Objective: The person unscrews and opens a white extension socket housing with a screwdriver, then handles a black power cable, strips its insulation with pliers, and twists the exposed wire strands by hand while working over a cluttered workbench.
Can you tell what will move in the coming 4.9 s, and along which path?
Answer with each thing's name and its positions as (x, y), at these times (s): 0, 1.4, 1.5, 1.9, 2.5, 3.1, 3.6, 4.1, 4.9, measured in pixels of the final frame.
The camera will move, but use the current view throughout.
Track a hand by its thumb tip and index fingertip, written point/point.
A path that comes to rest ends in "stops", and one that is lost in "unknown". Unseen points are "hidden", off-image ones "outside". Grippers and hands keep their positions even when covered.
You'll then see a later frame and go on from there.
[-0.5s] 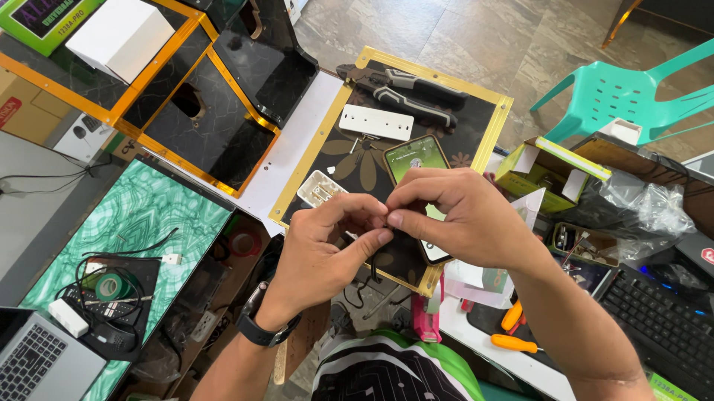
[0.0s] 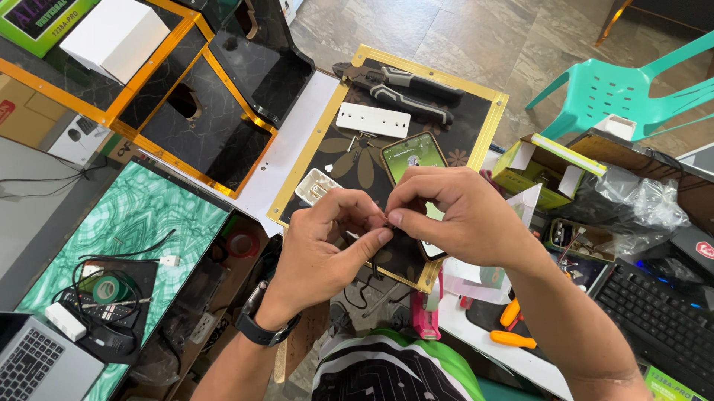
black power cable: (371, 265) (385, 272) (386, 272) (387, 268) (376, 271) (363, 275) (359, 282) (363, 294) (363, 289)
left hand: (386, 233)/(377, 207) (382, 246)/(382, 244) (382, 244)/(382, 245) (380, 236)/(382, 236) (388, 242)/(392, 232) (388, 248)/(391, 234) (393, 264)/(389, 250) (398, 267)/(399, 256) (380, 250)/(387, 254)
right hand: (395, 218)/(393, 217) (401, 248)/(404, 241) (403, 248)/(406, 240) (408, 238)/(407, 230) (419, 217)/(412, 209) (402, 247)/(400, 226) (418, 267)/(386, 252) (422, 271)/(401, 253) (401, 273)/(393, 256)

